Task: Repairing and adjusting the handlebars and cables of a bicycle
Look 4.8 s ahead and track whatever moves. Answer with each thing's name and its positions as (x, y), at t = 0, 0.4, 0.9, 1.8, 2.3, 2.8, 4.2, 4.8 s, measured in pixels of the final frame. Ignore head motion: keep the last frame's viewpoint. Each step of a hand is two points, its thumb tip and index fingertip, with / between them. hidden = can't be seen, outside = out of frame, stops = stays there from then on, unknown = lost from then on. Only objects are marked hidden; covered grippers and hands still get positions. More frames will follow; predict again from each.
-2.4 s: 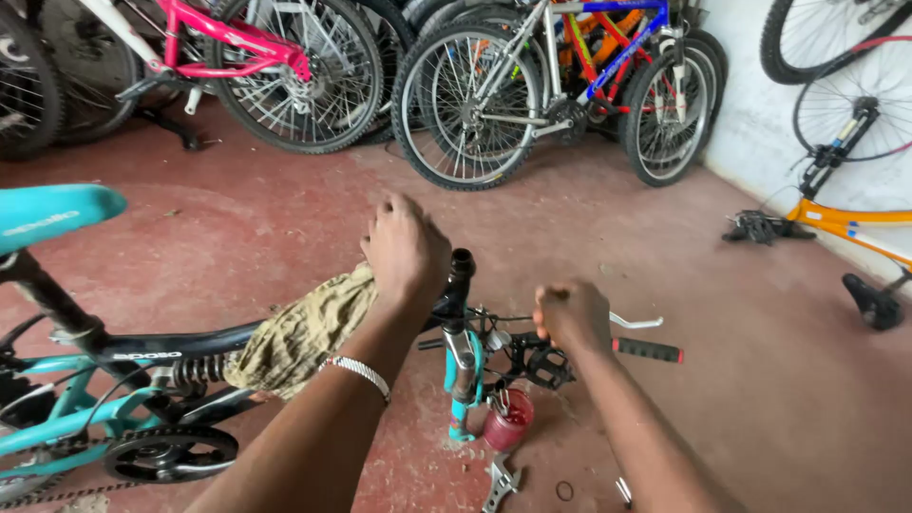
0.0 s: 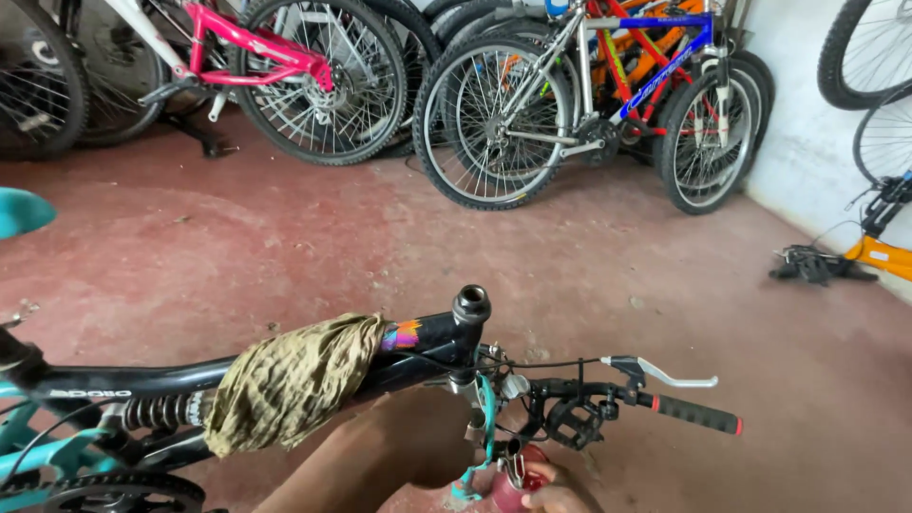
red grease jar: (519, 479) (511, 487) (643, 500) (500, 265) (441, 233) (367, 234) (390, 252) (405, 262)
left hand: (479, 453)/(454, 446) (509, 460)/(472, 459) (555, 411)/(515, 472) (460, 202)/(500, 232) (381, 176)/(421, 211) (280, 199)/(329, 216) (318, 211)/(358, 232) (347, 213)/(372, 252)
right hand: (540, 500)/(529, 468) (506, 504)/(514, 461) outside/(632, 499) (485, 396)/(496, 347) (468, 342)/(480, 251) (490, 301)/(457, 295) (514, 308)/(470, 300) (519, 274)/(479, 302)

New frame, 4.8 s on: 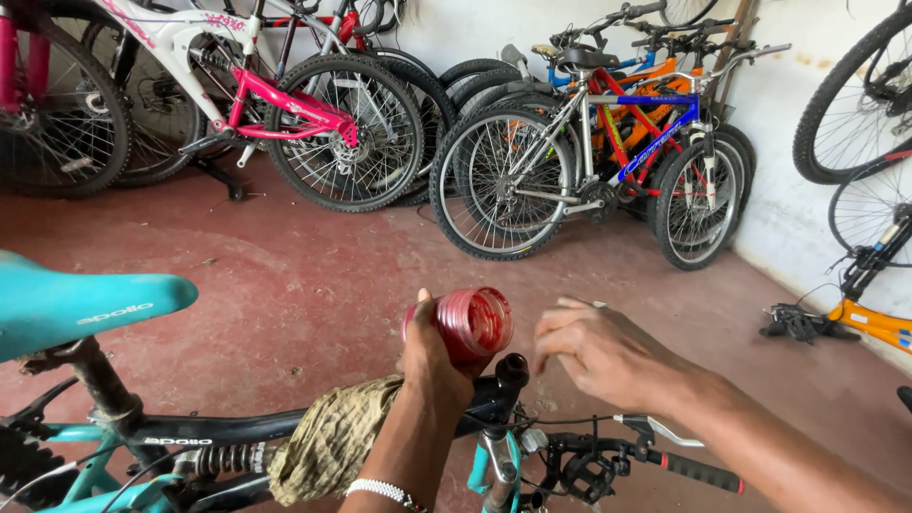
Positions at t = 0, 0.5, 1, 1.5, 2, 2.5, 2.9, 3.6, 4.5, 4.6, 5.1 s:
red grease jar: (465, 326) (467, 319) (477, 310) (476, 304) (441, 303) (431, 309) (423, 301) (438, 305) (515, 334) (569, 365) outside
left hand: (426, 288)/(435, 315) (425, 289)/(435, 323) (435, 277)/(441, 311) (455, 272)/(433, 316) (399, 278)/(396, 334) (410, 280)/(401, 340) (419, 275)/(404, 337) (425, 274)/(403, 337) (463, 272)/(501, 288) (488, 279)/(527, 296) (575, 457)/(564, 455)
right hand: (563, 343)/(529, 363) (558, 364)/(531, 362) (559, 358)/(524, 318) (550, 356)/(512, 331) (561, 356)/(524, 340) (552, 338)/(511, 346) (543, 330)/(501, 357) (561, 330)/(523, 346) (518, 385)/(590, 292) (520, 381)/(619, 291) (615, 462)/(694, 434)

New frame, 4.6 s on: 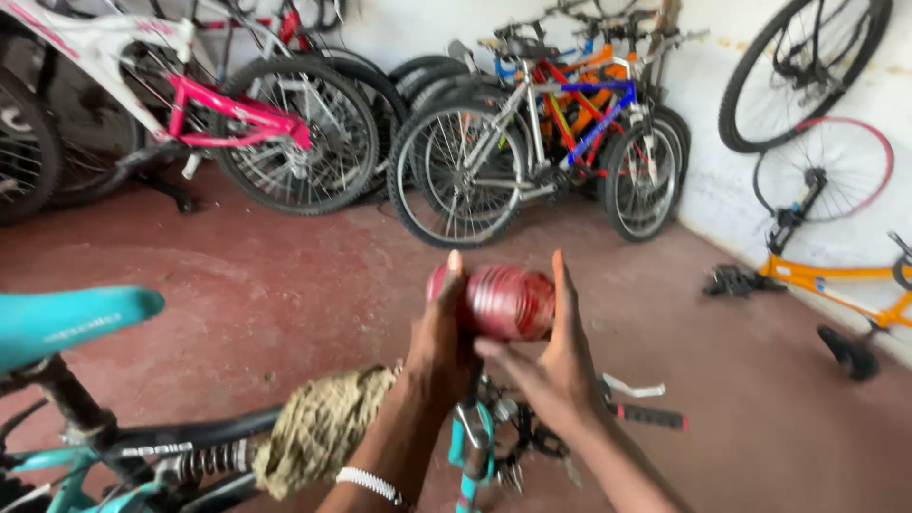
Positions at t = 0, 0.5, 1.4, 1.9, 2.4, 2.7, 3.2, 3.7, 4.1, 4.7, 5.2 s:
red grease jar: (494, 301) (588, 423) (559, 495) (550, 497) stops
khaki patterned rag: (325, 432) (325, 432) (325, 432) (325, 432) (436, 369) (504, 395) (525, 418) (566, 450) (600, 500) outside outside
left hand: (449, 264)/(487, 277) (544, 420)/(535, 421) (556, 497)/outside (471, 436)/(454, 448) (443, 372)/(430, 358) (469, 352)/(459, 361) (472, 383)/(484, 380) (523, 410)/(523, 413) (567, 455)/(561, 467) outside outside
right hand: (485, 351)/(565, 264) (579, 420)/(646, 388) (559, 507)/(602, 490) outside (450, 462)/(444, 421) (453, 479)/(458, 469) (500, 477)/(488, 425) outside (619, 498)/(616, 502) outside outside

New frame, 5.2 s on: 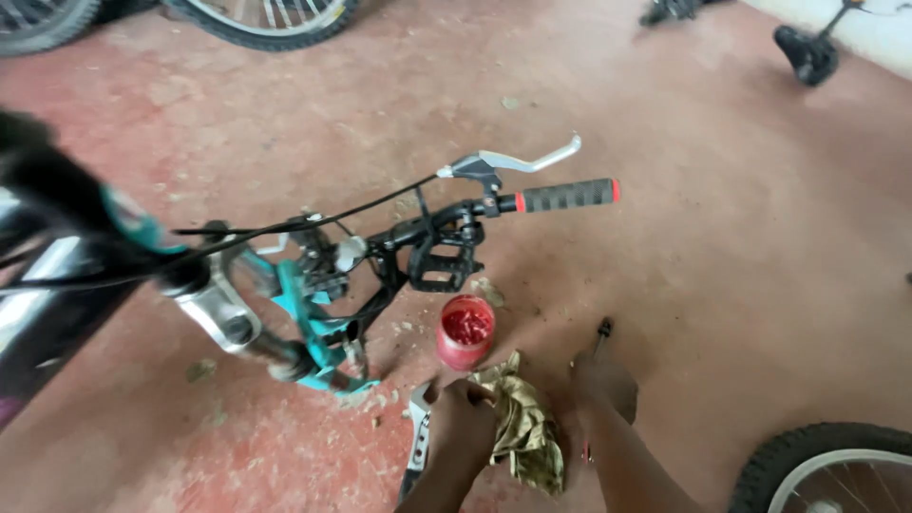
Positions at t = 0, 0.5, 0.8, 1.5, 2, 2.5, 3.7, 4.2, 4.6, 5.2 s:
khaki patterned rag: (519, 423) outside stops
left hand: (491, 399)/(493, 399) (453, 351)/(457, 332) outside unknown
right hand: (587, 343)/(595, 378) (644, 313)/(630, 345) (467, 236)/(418, 296) unknown

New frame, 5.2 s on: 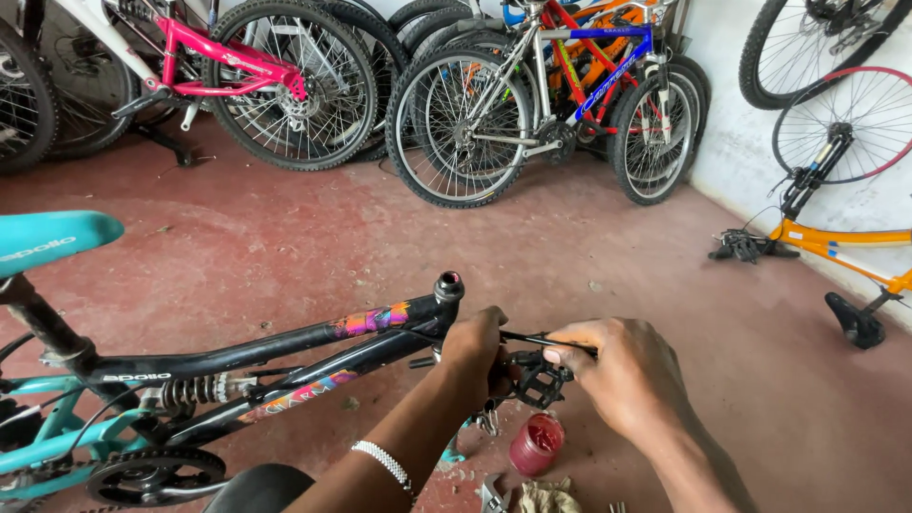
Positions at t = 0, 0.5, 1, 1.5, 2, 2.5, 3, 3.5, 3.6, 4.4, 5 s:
long black stem bolt: (544, 341) (554, 343) (540, 405) (535, 403) (588, 400) (512, 443) (529, 401) (603, 319) (606, 315) (632, 327) (646, 277)
black handlebar with stem, brake levers and attached pedals: (524, 361) (524, 361) (524, 361) (524, 361) (524, 361) (536, 356) (548, 322) (616, 206) (615, 187) (650, 157) (636, 181)
left hand: (495, 313)/(507, 340) (519, 308)/(520, 323) (541, 316)/(534, 326) (541, 317)/(526, 328) (518, 290)/(510, 315) (450, 252)/(445, 284) (409, 299)/(418, 313) (434, 274)/(407, 293) (465, 276)/(438, 265) (445, 226)/(458, 241) (479, 221)/(495, 248)
right hand: (561, 357)/(559, 343) (574, 360)/(580, 364) (522, 378)/(530, 374) (520, 377)/(521, 377) (547, 356)/(545, 386) (522, 403)/(512, 400) (547, 371)/(542, 371) (598, 276)/(594, 269) (600, 276)/(607, 261) (617, 273)/(629, 250) (608, 277)/(599, 243)

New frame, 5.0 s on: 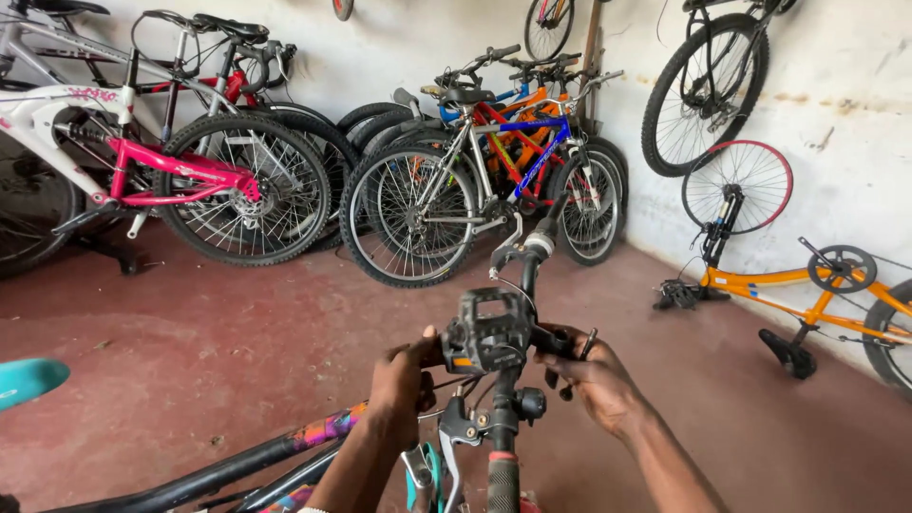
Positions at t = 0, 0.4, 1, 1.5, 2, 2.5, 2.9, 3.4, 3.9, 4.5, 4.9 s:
long black stem bolt: (580, 361) (586, 355) (560, 340) (565, 347) (574, 333) (545, 340) (549, 358) (561, 360) (559, 374) (571, 417) (614, 417)
black handlebar with stem, brake levers and attached pedals: (519, 336) (540, 351) (515, 355) (524, 369) (526, 371) (550, 384) (537, 398) (541, 406) (548, 425) (564, 417) (569, 418)
left hand: (421, 328)/(439, 352) (460, 313)/(453, 326) (533, 323)/(514, 355) (535, 339)/(515, 376) (528, 344)/(516, 367) (505, 397)/(509, 378) (473, 340)/(512, 376) (476, 369)/(498, 362) (486, 392)/(498, 352) (512, 394)/(494, 387) (501, 390)/(513, 404)
right hand: (546, 365)/(536, 331) (572, 365)/(545, 336) (553, 367)/(526, 339) (564, 384)/(530, 342) (555, 342)/(555, 366) (527, 349)/(526, 368) (525, 377)/(514, 378) (525, 369)/(516, 362) (531, 397)/(520, 386) (533, 398)/(524, 416) (582, 363)/(558, 400)

